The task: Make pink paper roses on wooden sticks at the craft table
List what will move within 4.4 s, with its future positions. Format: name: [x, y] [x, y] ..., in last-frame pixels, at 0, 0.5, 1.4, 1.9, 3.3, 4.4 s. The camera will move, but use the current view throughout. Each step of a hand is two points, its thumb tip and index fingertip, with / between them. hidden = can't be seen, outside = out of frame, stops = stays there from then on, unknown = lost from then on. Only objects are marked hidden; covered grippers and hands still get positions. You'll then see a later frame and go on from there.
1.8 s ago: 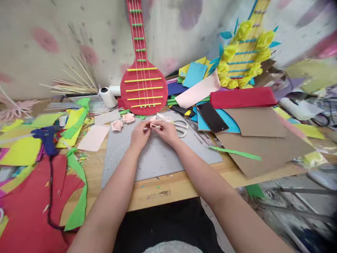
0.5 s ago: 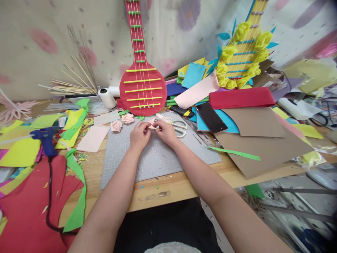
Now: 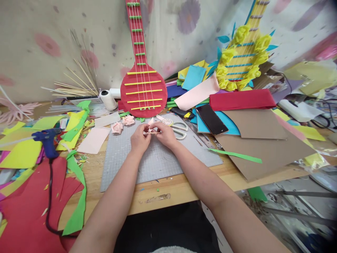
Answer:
left hand: [148, 134]/[149, 126] [148, 132]/[148, 125] [147, 133]/[145, 123] [150, 133]/[148, 123] [146, 124]/[148, 127] [147, 127]/[147, 125]

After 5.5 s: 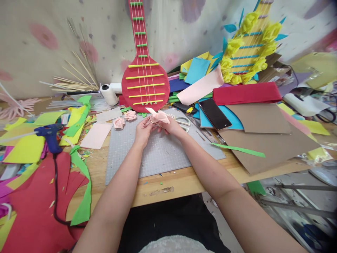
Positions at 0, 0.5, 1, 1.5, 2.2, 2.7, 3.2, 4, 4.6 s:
pink folded paper flower: [157, 117] [155, 119] [151, 123] [150, 124] [156, 119] [156, 117] [156, 116] [154, 118] [146, 118]
left hand: [155, 123]/[154, 116] [153, 120]/[153, 119] [152, 121]/[150, 121] [151, 123]/[150, 123] [153, 121]/[150, 122] [154, 121]/[149, 123] [153, 120]/[149, 123] [152, 121]/[149, 122] [145, 119]/[143, 120]
right hand: [157, 121]/[154, 121] [155, 123]/[153, 124] [154, 127]/[159, 123] [154, 128]/[156, 114] [157, 123]/[158, 119] [161, 120]/[160, 118] [154, 129]/[159, 125] [153, 127]/[158, 129] [153, 127]/[155, 129]

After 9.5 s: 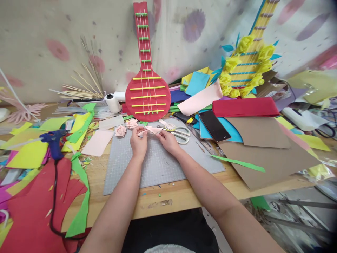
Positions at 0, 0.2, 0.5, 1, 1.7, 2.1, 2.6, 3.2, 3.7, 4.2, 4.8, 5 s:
left hand: [146, 131]/[143, 128] [148, 132]/[143, 128] [148, 132]/[142, 127] [144, 131]/[139, 128] [145, 133]/[141, 130] [148, 133]/[140, 129] [148, 133]/[137, 123] [147, 132]/[139, 122] [148, 132]/[141, 127] stops
right hand: [156, 135]/[158, 139] [156, 135]/[158, 139] [154, 136]/[155, 139] [155, 134]/[157, 136] [156, 136]/[160, 138] [156, 135]/[159, 139] [157, 134]/[160, 139] [157, 132]/[161, 137] [157, 134]/[161, 138] [156, 134]/[157, 133] [156, 134]/[158, 128] [157, 134]/[157, 130]

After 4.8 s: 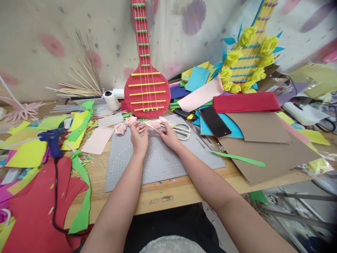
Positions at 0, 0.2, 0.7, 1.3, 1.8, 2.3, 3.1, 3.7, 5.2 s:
thin wooden stick: [144, 128] [144, 127] [158, 128] [156, 128] [154, 128] [157, 124] [161, 119] [159, 123] [152, 130]
left hand: [147, 128]/[140, 123] [148, 128]/[141, 124] [152, 127]/[152, 126] [150, 125]/[148, 125] [150, 124]/[149, 125] [146, 124]/[147, 127] [150, 129]/[148, 128] [144, 131]/[138, 127] [149, 135]/[149, 131]
right hand: [156, 131]/[158, 125] [157, 131]/[157, 126] [158, 129]/[159, 125] [152, 136]/[154, 130] [154, 134]/[152, 136] [152, 137]/[151, 138] [158, 129]/[159, 127] [158, 133]/[159, 131] [154, 134]/[148, 127]

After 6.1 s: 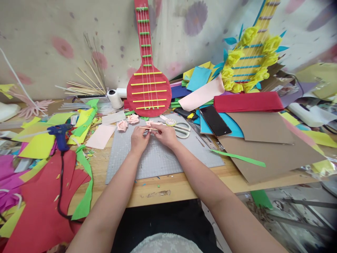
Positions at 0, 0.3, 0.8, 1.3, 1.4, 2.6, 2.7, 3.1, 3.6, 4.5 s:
left hand: [150, 132]/[151, 128] [150, 132]/[151, 127] [151, 133]/[153, 130] [152, 128]/[153, 124] [152, 127]/[152, 125] [149, 132]/[151, 125] [150, 132]/[151, 125] [152, 133]/[152, 124] stops

